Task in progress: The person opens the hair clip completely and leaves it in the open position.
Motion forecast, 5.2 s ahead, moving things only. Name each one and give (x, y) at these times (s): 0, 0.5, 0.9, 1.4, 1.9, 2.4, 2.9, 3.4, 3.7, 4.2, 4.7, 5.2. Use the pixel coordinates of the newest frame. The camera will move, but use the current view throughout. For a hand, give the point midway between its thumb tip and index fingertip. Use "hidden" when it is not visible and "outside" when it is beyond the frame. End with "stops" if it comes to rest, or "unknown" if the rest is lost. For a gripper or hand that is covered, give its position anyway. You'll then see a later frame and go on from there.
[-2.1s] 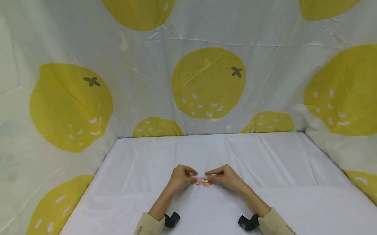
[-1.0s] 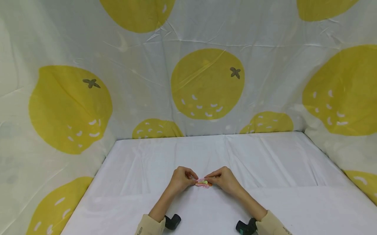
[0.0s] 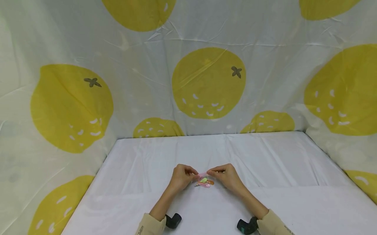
pink snap hair clip: (203, 174) (203, 169) (203, 168) (203, 168) (203, 167) (202, 167) (203, 159) (203, 146) (203, 146) (204, 142) stops
left hand: (195, 177) (195, 170) (195, 168) (195, 170) (195, 168) (194, 169) (195, 161) (195, 147) (195, 146) (195, 143) stops
right hand: (204, 174) (204, 169) (205, 169) (205, 169) (204, 168) (203, 171) (204, 161) (204, 147) (204, 146) (204, 144) (204, 143) (208, 143)

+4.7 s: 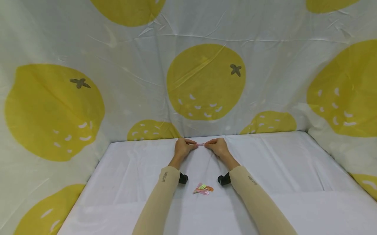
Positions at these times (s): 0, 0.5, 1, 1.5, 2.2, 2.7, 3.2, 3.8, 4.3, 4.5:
orange snap hair clip: (209, 189) (209, 189) (209, 189) (209, 189) (209, 189) (205, 189) (205, 187) (205, 183) stops
left hand: (193, 145) (190, 147) (189, 162) (192, 176) (195, 188) (194, 190) (194, 190) (197, 185) (196, 182) (197, 187)
right hand: (202, 145) (206, 146) (210, 165) (208, 179) (203, 189) (203, 191) (205, 188) (204, 186) (203, 183) (203, 182)

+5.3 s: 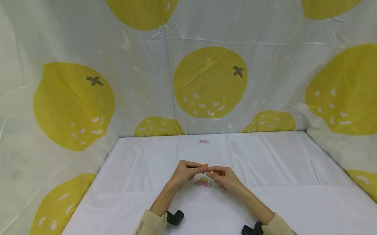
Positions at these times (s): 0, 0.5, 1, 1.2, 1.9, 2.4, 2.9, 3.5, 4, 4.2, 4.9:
left hand: (203, 170) (200, 170) (200, 173) (201, 173) (201, 173) (201, 173) (201, 171) (200, 171) (200, 171) (199, 171) (197, 164)
right hand: (202, 174) (204, 175) (206, 174) (206, 172) (207, 172) (206, 172) (206, 171) (206, 169) (207, 169) (206, 170) (205, 163)

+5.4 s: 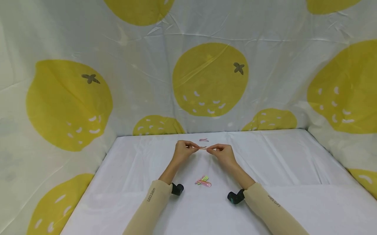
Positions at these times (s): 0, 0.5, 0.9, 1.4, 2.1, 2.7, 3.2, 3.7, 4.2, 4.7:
left hand: (195, 149) (196, 145) (197, 144) (197, 143) (195, 144) (195, 163) (195, 181) (196, 182) (195, 180) (196, 178)
right hand: (204, 150) (206, 145) (206, 145) (206, 145) (207, 144) (211, 160) (205, 181) (205, 186) stops

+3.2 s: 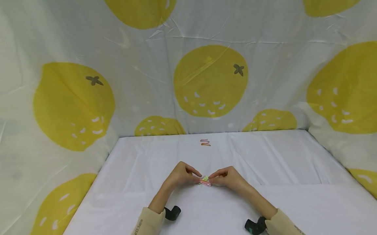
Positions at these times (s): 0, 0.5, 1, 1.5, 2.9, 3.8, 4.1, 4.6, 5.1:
pink snap hair clip: (206, 183) (206, 182) (205, 182) (206, 179) (205, 171) (206, 170) (206, 171) (207, 173) (207, 175)
left hand: (196, 180) (196, 181) (195, 180) (197, 177) (199, 172) (200, 171) (200, 173) (200, 175) (200, 177)
right hand: (206, 180) (206, 185) (206, 185) (206, 183) (206, 173) (206, 171) (206, 172) (206, 175) (206, 177)

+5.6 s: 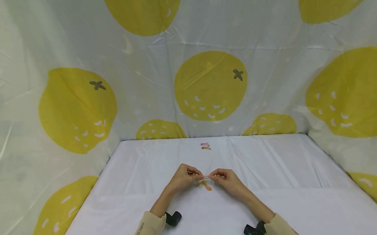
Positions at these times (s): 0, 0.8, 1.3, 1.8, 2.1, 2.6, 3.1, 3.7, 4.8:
pink snap hair clip: (207, 177) (206, 174) (206, 172) (207, 170) (207, 170) (207, 171) (206, 160) (206, 151) (207, 151)
left hand: (199, 178) (200, 177) (200, 173) (200, 172) (199, 173) (199, 172) (198, 161) (198, 151) (199, 151)
right hand: (206, 178) (208, 176) (208, 174) (208, 172) (208, 172) (208, 172) (206, 163) (207, 151) (208, 152)

